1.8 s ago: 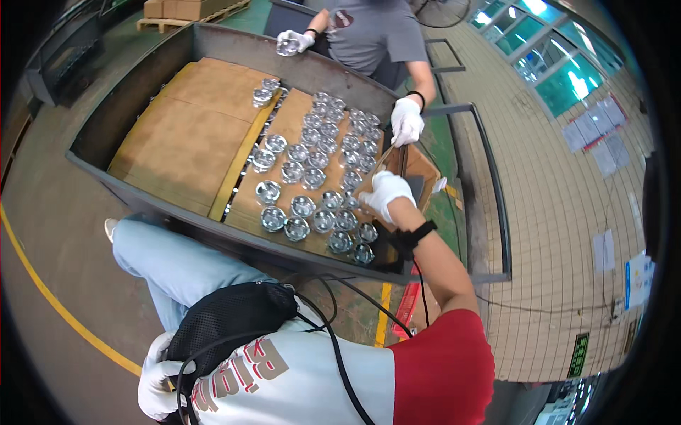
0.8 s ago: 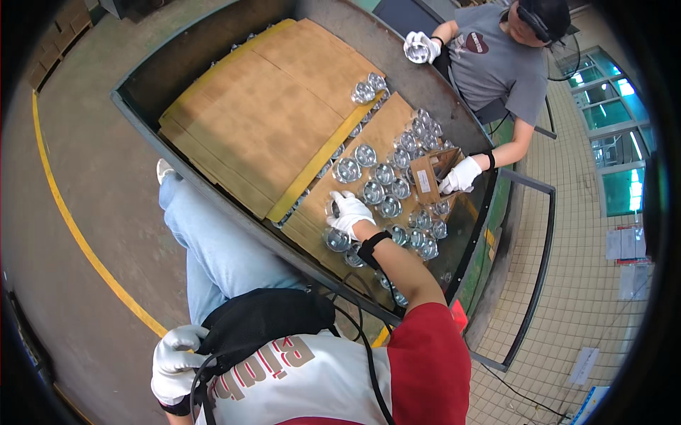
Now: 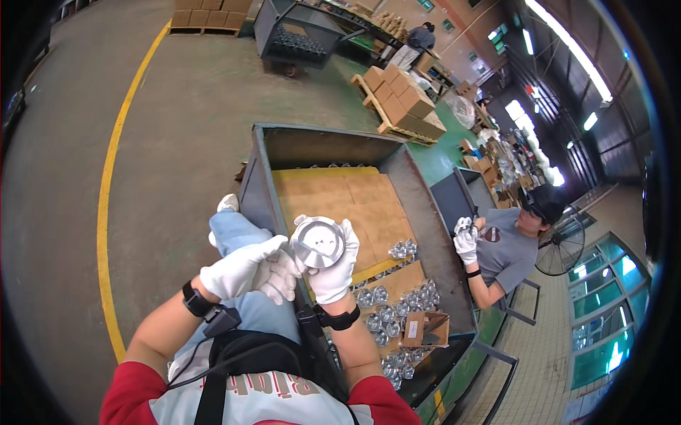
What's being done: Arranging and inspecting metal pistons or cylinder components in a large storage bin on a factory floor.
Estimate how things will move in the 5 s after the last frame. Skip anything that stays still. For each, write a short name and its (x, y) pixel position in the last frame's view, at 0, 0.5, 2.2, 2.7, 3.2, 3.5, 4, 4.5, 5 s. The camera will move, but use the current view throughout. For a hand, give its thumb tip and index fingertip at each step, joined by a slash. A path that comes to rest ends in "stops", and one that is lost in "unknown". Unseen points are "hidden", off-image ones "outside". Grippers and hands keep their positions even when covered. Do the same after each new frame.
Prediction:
shiny metal piston: (318, 243) (237, 258) (227, 270) (224, 270) (221, 269) (214, 280) (224, 273) (234, 280) (260, 276)
left hand: (276, 236)/(293, 276) (208, 232)/(255, 244) (222, 284)/(214, 246) (231, 282)/(216, 236) (207, 300)/(223, 241) (195, 288)/(225, 244) (201, 289)/(236, 249) (218, 298)/(235, 245) (247, 296)/(263, 245)
right hand: (351, 224)/(309, 219) (247, 278)/(257, 224) (228, 282)/(238, 238) (233, 283)/(238, 256) (238, 287)/(228, 268) (224, 309)/(234, 271) (231, 311)/(250, 252) (264, 282)/(260, 255) (275, 271)/(287, 264)

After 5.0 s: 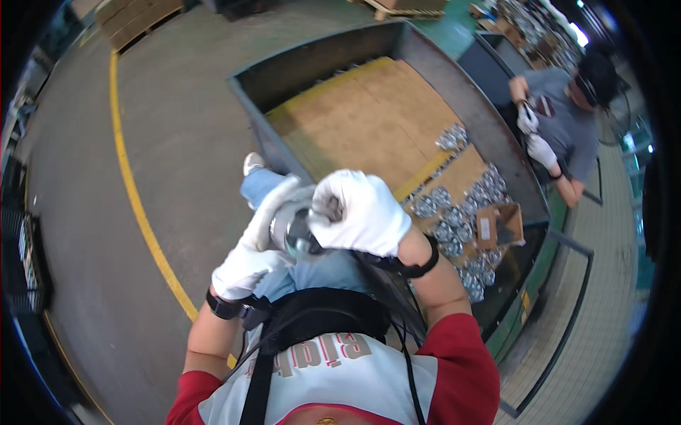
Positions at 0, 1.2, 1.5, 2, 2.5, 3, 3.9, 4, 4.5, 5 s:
shiny metal piston: (299, 228) (350, 205) stops
shiny metal piston: hidden (380, 260) (389, 203) (342, 177) (321, 176) (278, 208) (242, 223) (238, 221) (235, 224) (237, 229)
left hand: (291, 264)/(289, 187) (257, 277)/(260, 261) (272, 270)/(275, 253) (313, 230)/(306, 186) (281, 217)/(291, 197) (224, 214)/(287, 187) (218, 258)/(213, 182) (240, 258)/(203, 185) (278, 252)/(189, 195) (193, 250)/(251, 206)
right hand: (315, 214)/(327, 199) (374, 269)/(389, 253) (390, 214)/(384, 195) (351, 170)/(314, 159) (327, 193)/(310, 170) (310, 213)/(277, 187) (270, 238)/(253, 191) (270, 239)/(253, 184) (263, 241)/(249, 204) (260, 247)/(247, 201)

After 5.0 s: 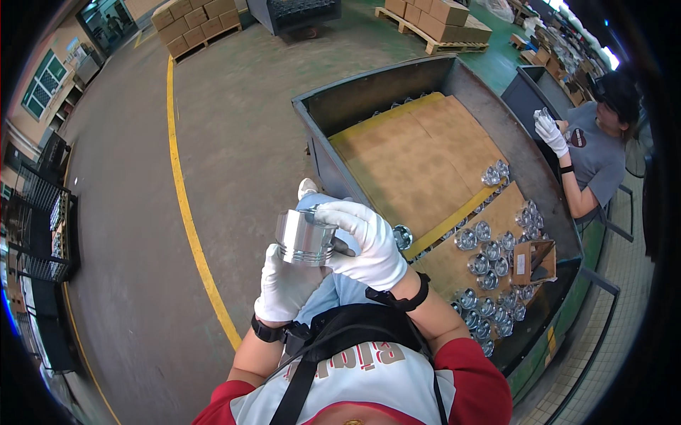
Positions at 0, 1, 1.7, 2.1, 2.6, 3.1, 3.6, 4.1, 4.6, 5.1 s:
shiny metal piston: (306, 238) (299, 240) (292, 253) (305, 241) (321, 242) (337, 246) (426, 184) (429, 201) (431, 198) (413, 221)
left hand: (266, 249)/(320, 221) (290, 270)/(295, 212) (272, 276)/(313, 222) (305, 265)/(297, 210) (318, 258)/(312, 213) (355, 277)/(323, 215) (327, 257)/(311, 216) (306, 290)/(303, 268) (308, 290)/(306, 268) (307, 294)/(305, 273)
right hand: (323, 257)/(321, 215) (333, 257)/(326, 219) (321, 287)/(327, 231) (340, 257)/(349, 206) (351, 259)/(343, 240) (363, 263)/(357, 253) (417, 216)/(420, 211) (419, 222)/(419, 220) (417, 224)/(419, 220) (402, 244)/(406, 239)

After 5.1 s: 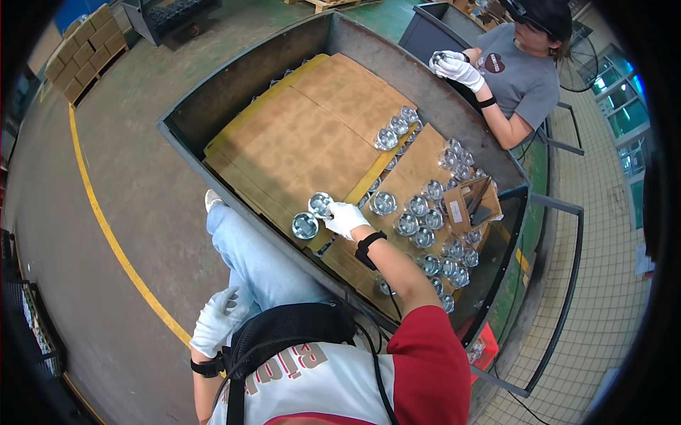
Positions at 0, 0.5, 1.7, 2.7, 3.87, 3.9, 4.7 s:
shiny metal piston: (429, 265) (391, 248) (323, 231) (207, 316) (195, 304) (194, 304) (181, 306)
left hand: (244, 310)/(235, 289) (228, 304)/(221, 283) (256, 281)/(255, 250) (280, 281)/(232, 235) (233, 286)/(238, 234) (234, 287)/(237, 234) (222, 285)/(240, 251)
right hand: (327, 220)/(330, 213) (382, 253)/(382, 244) (325, 207)/(310, 209) (286, 217)/(267, 216) (280, 218)/(265, 223) (279, 218)/(264, 223) (261, 239)/(246, 232)

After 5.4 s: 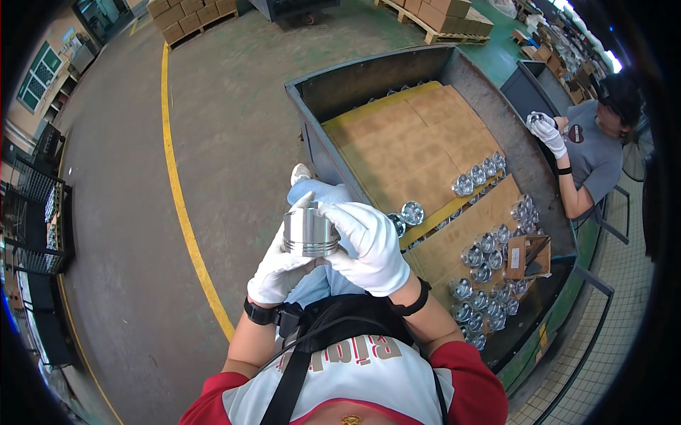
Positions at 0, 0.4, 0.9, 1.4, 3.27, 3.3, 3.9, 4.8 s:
small open cardboard box: (528, 257) (528, 257) (528, 257) (528, 257) (528, 257) (528, 257) (528, 257) (532, 244)
shiny metal piston: (311, 231) (318, 228) (312, 230) (306, 233) (299, 234) (298, 234) (303, 255) (275, 198)
left hand: (307, 257)/(309, 199) (308, 258)/(303, 194) (319, 266)/(286, 193) (332, 268)/(280, 193) (304, 277)/(293, 201) (301, 277)/(294, 204) (301, 275)/(272, 201) (271, 226)/(270, 191)
right hand: (328, 246)/(327, 211) (338, 243)/(335, 205) (337, 244)/(336, 202) (329, 251)/(327, 214) (331, 252)/(314, 238) (328, 254)/(314, 238) (344, 269)/(357, 224) (491, 257)/(501, 254)

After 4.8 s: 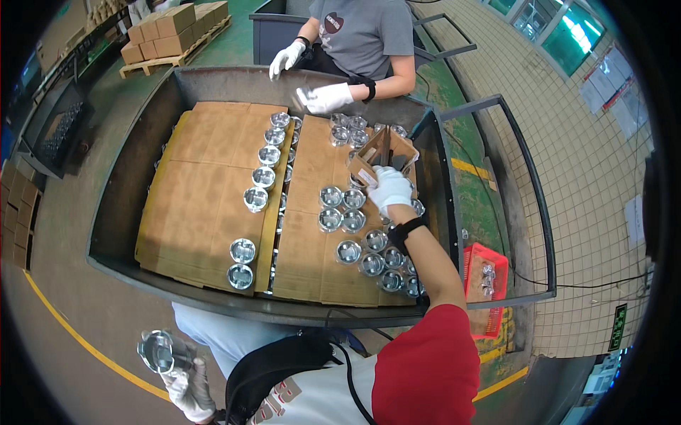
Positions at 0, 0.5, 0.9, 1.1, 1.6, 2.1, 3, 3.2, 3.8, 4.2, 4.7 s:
small open cardboard box: (383, 159) (376, 169) (370, 187) (354, 350) stops
shiny metal piston: (165, 352) (170, 362) (173, 358) (177, 373) (198, 365) (192, 369) (183, 393) (195, 391) (182, 387) (190, 396) (190, 399)
thin metal deburring tool: hidden hidden hidden hidden hidden hidden (206, 407) (220, 398) (198, 399) (213, 410) (213, 416)
left hand: (183, 374)/(159, 348) (190, 390)/(160, 362) (195, 386)/(165, 356) (200, 396)/(163, 368) (209, 385)/(181, 345) (190, 393)/(190, 349) (203, 417)/(171, 379) (213, 414)/(184, 380) (205, 390)/(160, 384) (212, 387)/(166, 418) (205, 391)/(172, 417)
right hand: (367, 186)/(375, 173) (364, 197)/(379, 202) (362, 192)/(360, 190) (352, 193)/(353, 193) (371, 199)/(372, 196) (388, 158)/(390, 152) (227, 393)/(207, 408) (239, 386)/(221, 398) (222, 390)/(196, 397) (235, 402)/(210, 408) (231, 406)/(207, 414)

